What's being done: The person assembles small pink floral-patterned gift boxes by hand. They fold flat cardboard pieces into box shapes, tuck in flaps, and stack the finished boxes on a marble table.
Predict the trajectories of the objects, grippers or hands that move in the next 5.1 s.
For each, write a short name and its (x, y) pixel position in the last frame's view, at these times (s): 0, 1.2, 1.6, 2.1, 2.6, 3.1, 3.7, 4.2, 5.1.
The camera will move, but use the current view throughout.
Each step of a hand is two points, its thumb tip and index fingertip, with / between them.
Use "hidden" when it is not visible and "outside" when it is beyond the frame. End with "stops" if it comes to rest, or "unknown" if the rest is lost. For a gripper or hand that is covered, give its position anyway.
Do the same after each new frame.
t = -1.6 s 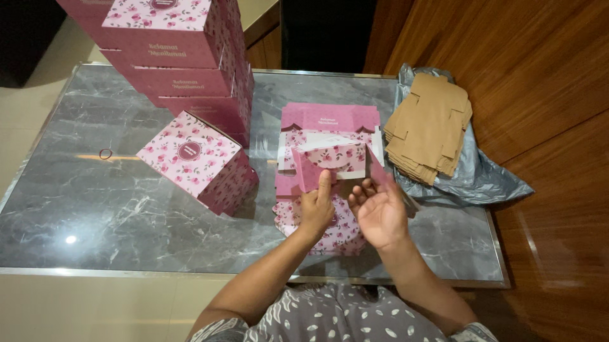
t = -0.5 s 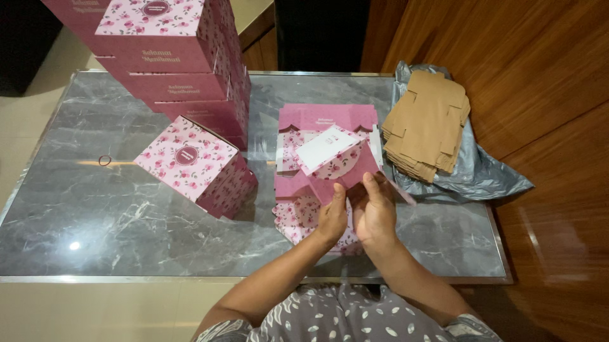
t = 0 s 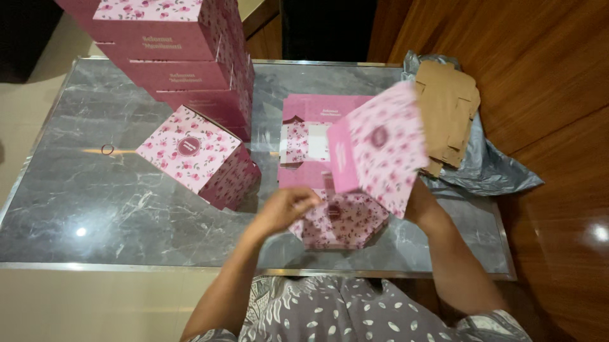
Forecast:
pink floral gift box: (378, 150) (330, 185) (330, 187) (331, 185) (337, 186) (348, 184) (343, 183) (323, 188) (332, 178)
left hand: (316, 204)/(320, 206) (303, 180)/(294, 161) (298, 179)/(300, 169) (297, 178)/(301, 171) (312, 190)/(306, 166) (333, 212)/(337, 197) (318, 212)/(300, 162) (303, 207)/(286, 156) (304, 178)/(298, 147)
right hand: (371, 195)/(377, 161) (360, 201)/(376, 173) (361, 200)/(372, 176) (360, 200)/(367, 178) (362, 202)/(373, 175) (369, 212)/(387, 175) (365, 207)/(379, 178) (343, 222)/(361, 204) (359, 195)/(367, 159)

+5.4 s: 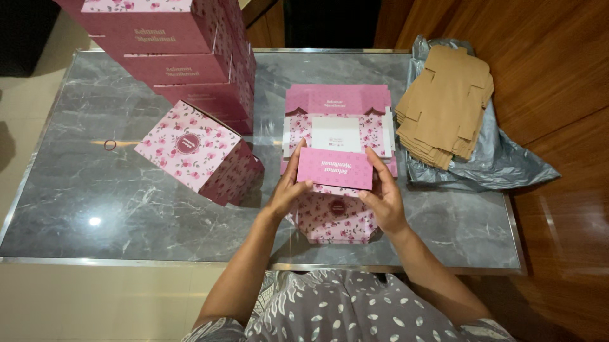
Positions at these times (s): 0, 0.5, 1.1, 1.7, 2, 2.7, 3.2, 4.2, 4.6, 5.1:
pink floral gift box: (335, 171) (334, 172) (324, 152) (168, 115) (167, 122) (175, 134) stops
left hand: (313, 185)/(300, 139) (302, 176)/(306, 149) (292, 181)/(263, 140) (111, 136)/(64, 100) (110, 140)/(71, 106) (251, 231)/(233, 223) (282, 204)/(269, 183) (334, 213)/(334, 197) (332, 206)/(332, 196) (334, 209)/(333, 202)
right hand: (362, 193)/(369, 152) (361, 190)/(369, 153) (379, 151)/(356, 140) (232, 116)/(221, 102) (221, 129)/(213, 113) (289, 220)/(291, 192) (345, 218)/(339, 214) (382, 224)/(388, 199) (341, 240)/(342, 206) (389, 196)/(409, 172)

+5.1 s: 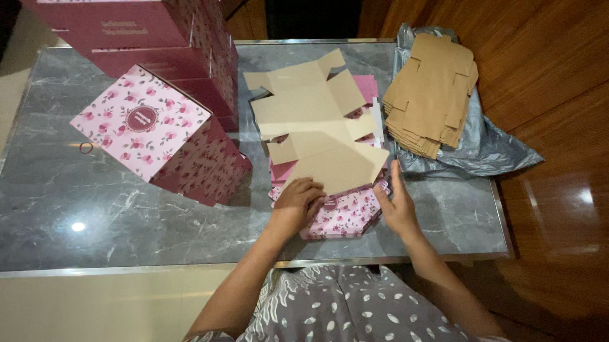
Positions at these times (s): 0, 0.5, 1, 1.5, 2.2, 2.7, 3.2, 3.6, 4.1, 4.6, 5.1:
pink floral gift box: (319, 123) (316, 128) (316, 127) (321, 132) (332, 150) (332, 143) (333, 143) (333, 158) (340, 157) (340, 157) (340, 145)
left hand: (323, 201)/(322, 194) (314, 203)/(305, 180) (329, 217)/(321, 180) (306, 192)/(308, 163) (288, 203)/(288, 195) (292, 176)/(283, 170) (294, 180)/(287, 172) (283, 201)/(281, 199) (284, 166)/(270, 150) (359, 167)/(349, 132) (295, 160)/(264, 135)
right hand: (378, 187)/(398, 162) (338, 205)/(344, 177) (340, 206)/(340, 183) (357, 207)/(367, 167) (393, 210)/(388, 201) (361, 181)/(361, 167) (330, 217)/(329, 181) (363, 216)/(396, 180) (374, 200)/(372, 201) (370, 186)/(365, 182) (357, 213)/(347, 204)

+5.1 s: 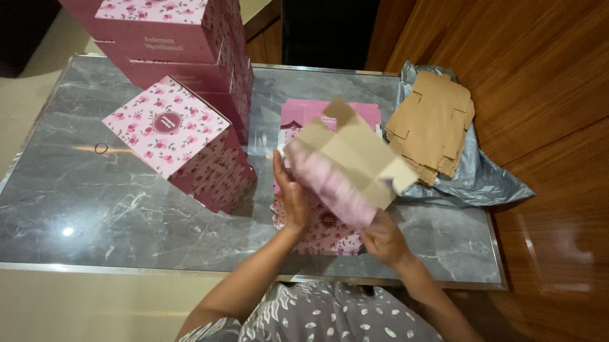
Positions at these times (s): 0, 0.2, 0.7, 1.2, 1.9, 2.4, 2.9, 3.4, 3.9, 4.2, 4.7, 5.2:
pink floral gift box: (346, 166) (334, 190) (326, 197) (317, 210) (325, 179) (346, 163) (343, 160) (341, 162) (342, 162) (343, 166) (351, 159) (348, 154)
left hand: (304, 176)/(277, 151) (303, 187)/(281, 165) (282, 201)/(283, 190) (293, 202)/(290, 187) (260, 190)/(283, 179) (282, 178)/(289, 169) (292, 191)/(285, 176) (324, 192)/(330, 170) (323, 178)/(323, 158) (326, 172)/(323, 151) (340, 171)/(335, 172) (342, 173)/(340, 175)
right hand: (359, 232)/(350, 222) (369, 238)/(344, 226) (375, 176)/(380, 146) (344, 206)/(339, 182) (395, 206)/(389, 178) (357, 230)/(356, 222) (437, 178)/(432, 166) (379, 198)/(375, 168) (380, 205)/(390, 169) (395, 219)/(398, 212) (364, 217)/(369, 214) (371, 200)/(376, 196)

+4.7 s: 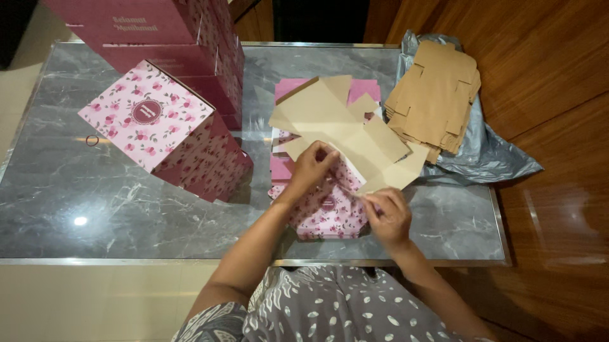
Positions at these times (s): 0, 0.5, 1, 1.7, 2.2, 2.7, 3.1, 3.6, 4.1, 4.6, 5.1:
pink floral gift box: (347, 141) (344, 135) (344, 132) (327, 142) (319, 147) (321, 134) (349, 122) (350, 138) (355, 133) stops
left hand: (336, 154)/(331, 155) (339, 155)/(336, 157) (335, 156)/(337, 167) (318, 145)/(323, 144) (332, 144)/(341, 156) (347, 145)/(357, 158) (345, 173)/(347, 167) (321, 186)/(333, 166) (320, 183)/(322, 176) (322, 184)/(326, 180) (317, 158)/(326, 141)
right hand: (362, 199)/(367, 197) (369, 182)/(374, 178) (361, 184)/(364, 178) (395, 154)/(391, 145) (368, 188)/(362, 181) (370, 184)/(367, 170) (376, 179)/(375, 170) (389, 172)/(390, 163) (365, 172)/(365, 167) (348, 182)/(345, 177) (340, 184)/(339, 175)

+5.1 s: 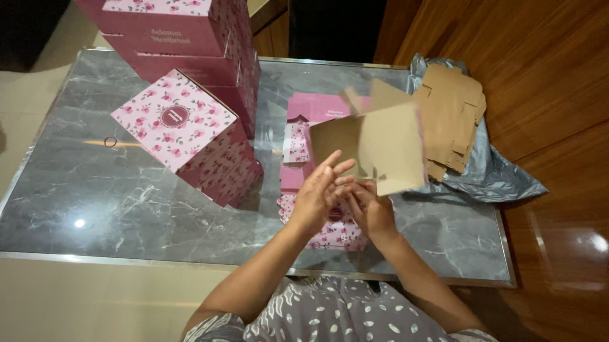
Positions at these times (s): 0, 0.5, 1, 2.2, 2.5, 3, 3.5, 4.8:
pink floral gift box: (366, 147) (387, 170) (374, 163) (355, 152) (353, 148) (393, 148) (339, 188) (341, 190)
left hand: (329, 168)/(337, 153) (332, 165)/(359, 154) (335, 170)/(352, 169) (338, 179)/(354, 180) (348, 185)/(365, 186) (347, 223)/(350, 223) (314, 212)/(302, 156) (310, 185)/(311, 177)
right hand: (348, 196)/(347, 186) (363, 203)/(357, 192) (355, 203)/(379, 173) (384, 175)/(386, 174) (383, 174)/(381, 165) (374, 184)/(380, 163) (367, 221)/(359, 212) (366, 204)/(380, 178)

